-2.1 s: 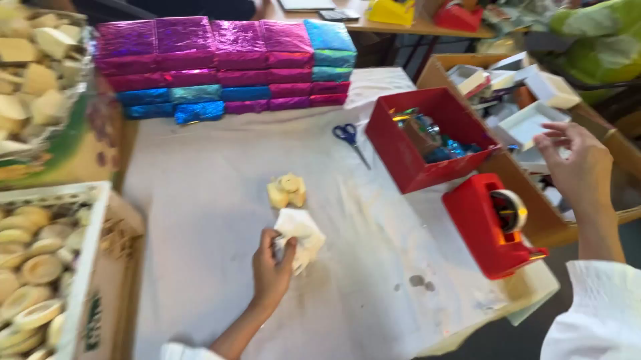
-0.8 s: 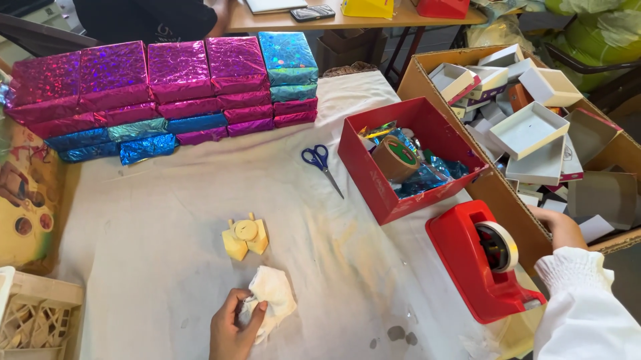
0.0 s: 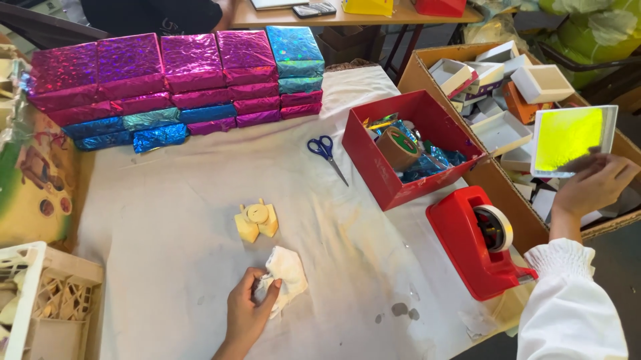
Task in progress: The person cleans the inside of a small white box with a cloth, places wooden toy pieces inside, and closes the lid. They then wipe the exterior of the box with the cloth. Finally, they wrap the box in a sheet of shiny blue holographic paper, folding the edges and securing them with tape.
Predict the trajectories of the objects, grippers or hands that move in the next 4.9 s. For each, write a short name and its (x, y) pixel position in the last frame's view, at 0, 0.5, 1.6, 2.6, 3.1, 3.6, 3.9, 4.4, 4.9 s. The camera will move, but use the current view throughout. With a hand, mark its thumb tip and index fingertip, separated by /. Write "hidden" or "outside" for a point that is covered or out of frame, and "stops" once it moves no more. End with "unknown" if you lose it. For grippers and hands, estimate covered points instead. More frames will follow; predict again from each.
white box with silver lining: (573, 141) (404, 188) (340, 244) stops
left hand: (279, 281)/(268, 282) (278, 279)/(267, 281) (273, 288)/(262, 285) (275, 296)/(267, 291) (276, 298)/(269, 293) (276, 296)/(268, 291) (276, 296)/(268, 290) (283, 287)/(272, 282) (279, 290)/(269, 285)
right hand: (597, 169)/(594, 168) (438, 198)/(424, 185) (528, 190)/(537, 184) (518, 209)/(506, 213) (492, 299)/(480, 299) (514, 244)/(489, 244) (524, 200)/(512, 201) (573, 153)/(584, 146) (528, 203)/(532, 189)

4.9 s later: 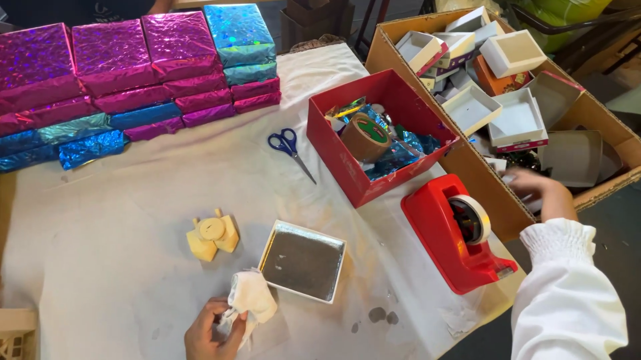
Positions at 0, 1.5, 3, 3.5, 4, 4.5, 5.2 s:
white cloth: (250, 298) (257, 301) hidden (271, 297) (271, 299) (272, 300) (282, 312)
printed white lid with pink sides: (531, 135) hidden (556, 129) (519, 176) (508, 140) (592, 105) (344, 229)
shallow white box tray: (514, 115) (519, 122) (516, 130) stops
right hand: (501, 184)/(505, 167) (533, 136)/(545, 143) (593, 128)/(604, 122) (517, 165)/(519, 165) (526, 150)/(538, 148) (605, 126)/(606, 120) (375, 262)/(371, 212)

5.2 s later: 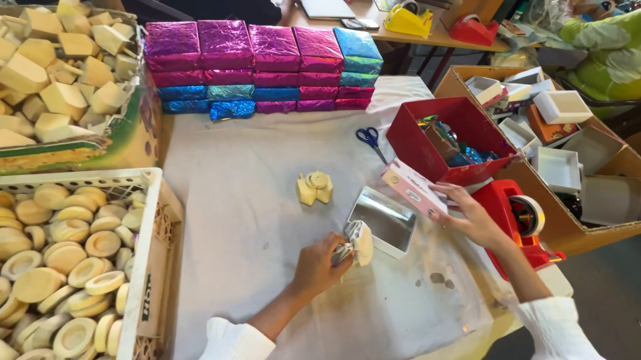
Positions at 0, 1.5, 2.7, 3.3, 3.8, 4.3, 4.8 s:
white cloth: (358, 243) (324, 204) (322, 236) (318, 230) (331, 209) (316, 235) (318, 227)
white box with silver lining: (383, 221) (383, 221) (336, 220) (336, 218) (332, 221) (337, 219) (337, 219)
printed white lid with pink sides: (414, 190) (386, 193) stops
left hand: (353, 253)/(342, 243) (328, 229)/(307, 209) (324, 255)/(297, 198) stops
right hand: (435, 218)/(432, 185) (331, 212)/(327, 197) (325, 233)/(315, 234) (324, 230)/(312, 222) (342, 213)/(336, 206) (328, 235)/(321, 235) (324, 231)/(312, 224)

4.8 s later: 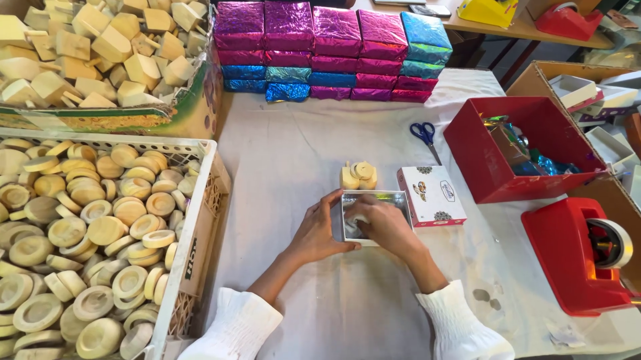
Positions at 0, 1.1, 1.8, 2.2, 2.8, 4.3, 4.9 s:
white cloth: (355, 222) (369, 224) (368, 219) (358, 225) (352, 221) (364, 222) (368, 207)
right hand: (361, 226)/(349, 218) (384, 229)/(373, 228) (384, 218)/(383, 213) (358, 232)/(350, 223) (360, 223)/(350, 213) (364, 226)/(371, 219) (377, 210)/(378, 203)

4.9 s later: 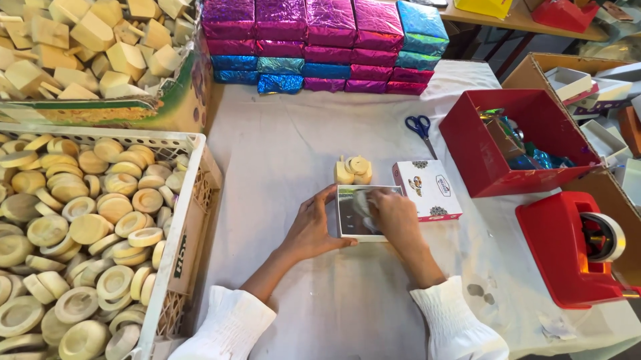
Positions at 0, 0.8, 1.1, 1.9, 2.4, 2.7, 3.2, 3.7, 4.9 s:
white cloth: (364, 204) (358, 202) (364, 199) (349, 217) (458, 144) (459, 184) stops
left hand: (354, 246)/(331, 185) (353, 246)/(332, 185) (353, 245)/(332, 184) (352, 245)/(331, 184) (354, 244)/(330, 182) (354, 246)/(330, 182) (360, 166)/(364, 157) (357, 176)/(361, 161) (348, 182)/(345, 160)
right hand: (373, 206)/(373, 199) (370, 205)/(364, 193) (375, 210)/(370, 196) (348, 227)/(346, 216) (446, 159)/(460, 145) (420, 168)/(435, 149) (391, 180)/(394, 162) (387, 184)/(390, 167) (385, 187)/(386, 172)

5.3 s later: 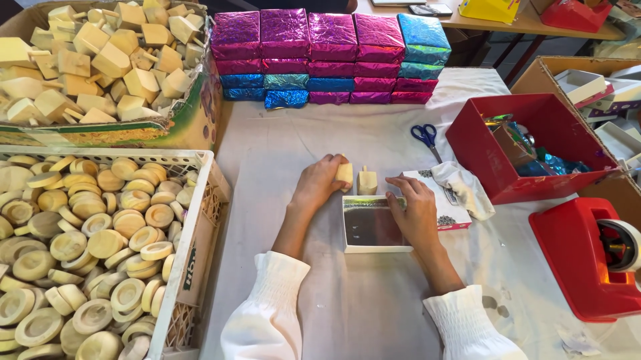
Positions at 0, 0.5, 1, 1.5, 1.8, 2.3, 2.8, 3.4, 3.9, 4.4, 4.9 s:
wooden spinning top: (345, 176) (386, 180) (381, 187) (354, 217) (351, 217) (340, 214) (346, 215) stops
wooden spinning top: (367, 182) (367, 182) (367, 182) (367, 182) (367, 182) (367, 182) (367, 182) (368, 180) (393, 177) (398, 226) (397, 228)
left hand: (350, 185)/(345, 163) (386, 192)/(390, 162) (370, 192)/(381, 176) (343, 188)/(347, 180) (345, 196)/(348, 187) (339, 195)/(343, 197) (344, 192)/(344, 193) (366, 186)/(357, 165) (396, 190)/(387, 167) (401, 234)/(391, 212) (393, 236)/(393, 218)
right hand: (388, 194)/(389, 179) (403, 179)/(396, 171) (387, 191)/(388, 178) (367, 230)/(365, 212) (368, 234)/(362, 217) (360, 226)/(355, 211) (363, 224)/(360, 217) (385, 198)/(387, 177) (404, 181)/(410, 169) (418, 175)/(418, 179) (402, 191)/(404, 184)

